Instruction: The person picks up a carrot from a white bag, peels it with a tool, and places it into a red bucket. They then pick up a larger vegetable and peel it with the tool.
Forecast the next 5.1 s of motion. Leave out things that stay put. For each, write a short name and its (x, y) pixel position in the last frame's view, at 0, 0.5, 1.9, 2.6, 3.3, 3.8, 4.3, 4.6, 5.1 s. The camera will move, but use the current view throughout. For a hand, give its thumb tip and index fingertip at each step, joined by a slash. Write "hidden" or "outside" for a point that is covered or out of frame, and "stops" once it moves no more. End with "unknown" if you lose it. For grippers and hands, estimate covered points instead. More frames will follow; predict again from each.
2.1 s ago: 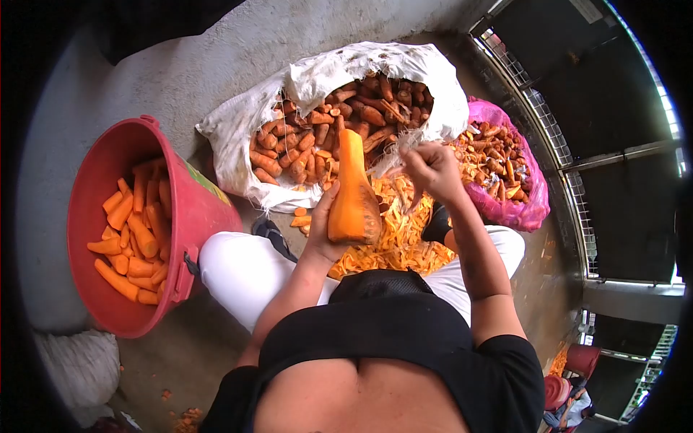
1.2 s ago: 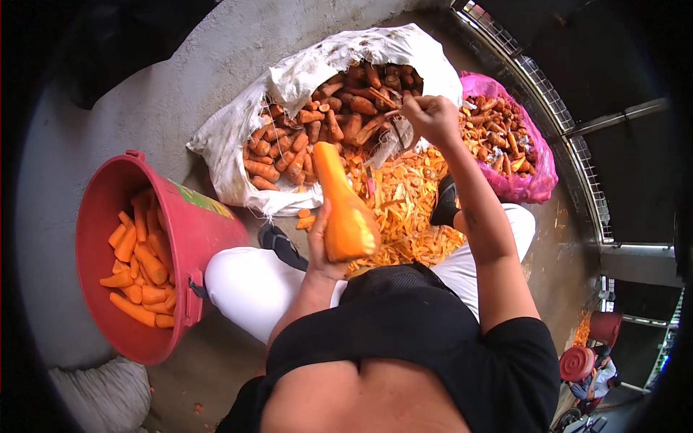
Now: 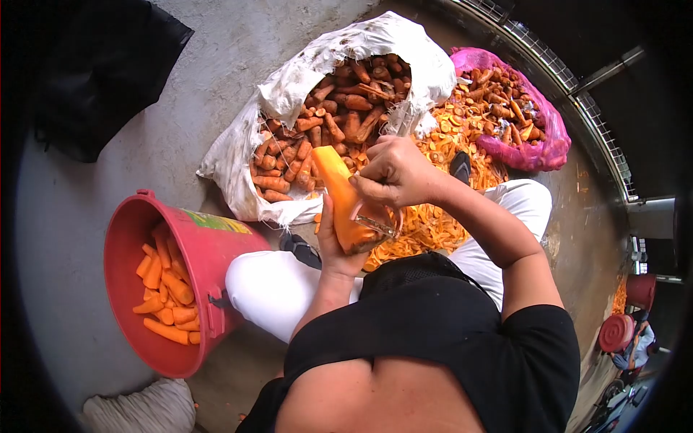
large thick carrot: (346, 204) (344, 211) (366, 204) (372, 208) (377, 207) (370, 204) (379, 208) (369, 203) (377, 204)
pale pink Y-shaped peeler: (379, 214) (379, 221) (397, 165) (405, 141) (387, 122) (403, 216) (412, 114) (390, 187) (420, 79)
left hand: (322, 195)/(357, 180) (324, 200)/(353, 183) (335, 198)/(370, 185) (339, 203)/(376, 193) (346, 200)/(381, 192) (341, 198)/(374, 186) (349, 201)/(386, 195) (341, 196)/(376, 188) (356, 201)/(378, 191)
right hand: (357, 182)/(380, 187) (363, 190)/(384, 193) (378, 127)/(395, 151) (401, 110)/(410, 124) (379, 98)/(402, 111) (377, 185)/(395, 192) (404, 88)/(423, 103) (372, 155)/(381, 158) (415, 54)/(428, 73)

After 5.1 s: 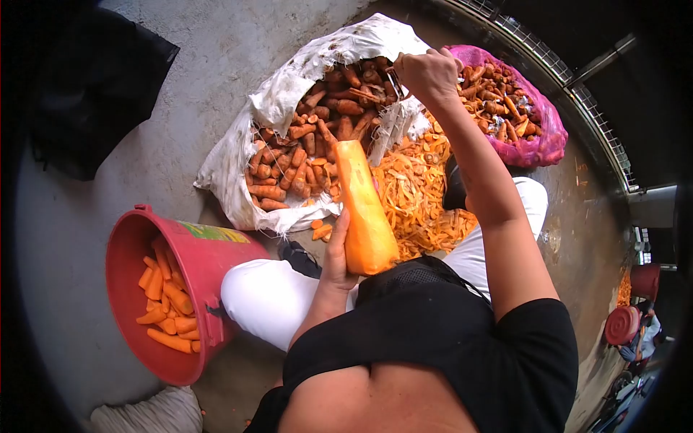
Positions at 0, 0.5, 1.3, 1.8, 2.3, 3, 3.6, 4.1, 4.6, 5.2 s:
large thick carrot: (364, 212) (356, 208) (337, 200) (320, 202) (322, 199) (350, 190) (315, 172) (316, 176) (316, 179) (302, 180)
pale pink Y-shaped peeler: (403, 82) (352, 168) (405, 152) (407, 162) (407, 162) (407, 162) hidden hidden hidden hidden
small red-handled knife: hidden hidden (372, 175) (372, 175) (378, 174) (406, 165) (368, 168) (349, 166) (344, 167) (406, 169)
left hand: (342, 209)/(366, 199) (362, 221)/(353, 191) (308, 200)/(341, 189) (331, 200)/(326, 193) (350, 203)/(327, 193) (362, 209)/(337, 183) (317, 196)/(303, 165) (313, 202)/(301, 176) (312, 206)/(298, 174) (320, 200)/(294, 170)
right hand: (397, 56)/(412, 75) (333, 150)/(351, 147) (407, 150)/(408, 163) (385, 180)/(393, 179) (379, 189)/(385, 182) (402, 172)/(406, 169) (372, 169)/(367, 168) (363, 169)/(366, 179) (359, 170)/(363, 175) (414, 166)/(412, 183)

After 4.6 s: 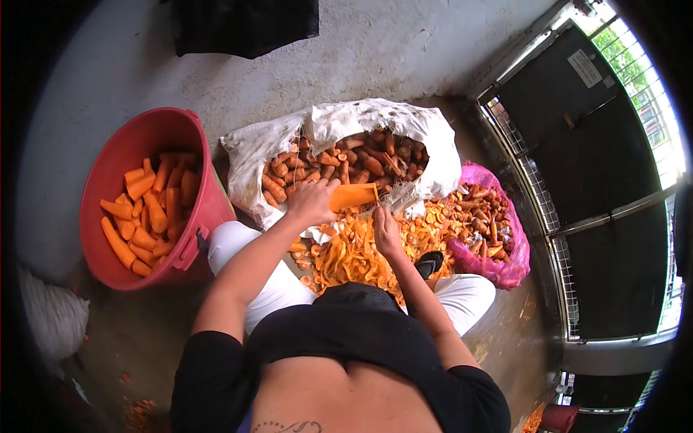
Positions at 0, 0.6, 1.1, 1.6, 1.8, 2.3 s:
small red-handled knife: (377, 198) (403, 229) (386, 204) (371, 194) (382, 183) (386, 206)
left hand: (329, 213)/(333, 185) (347, 210)/(344, 179) (346, 209)/(341, 179) (344, 216)/(339, 185) (345, 223)/(341, 192) (351, 216)/(345, 189)
right hand: (378, 208)/(375, 215) (405, 232)/(396, 244) (387, 215)/(388, 209) (374, 205)/(379, 205) (387, 188)/(391, 195) (387, 216)/(389, 214)

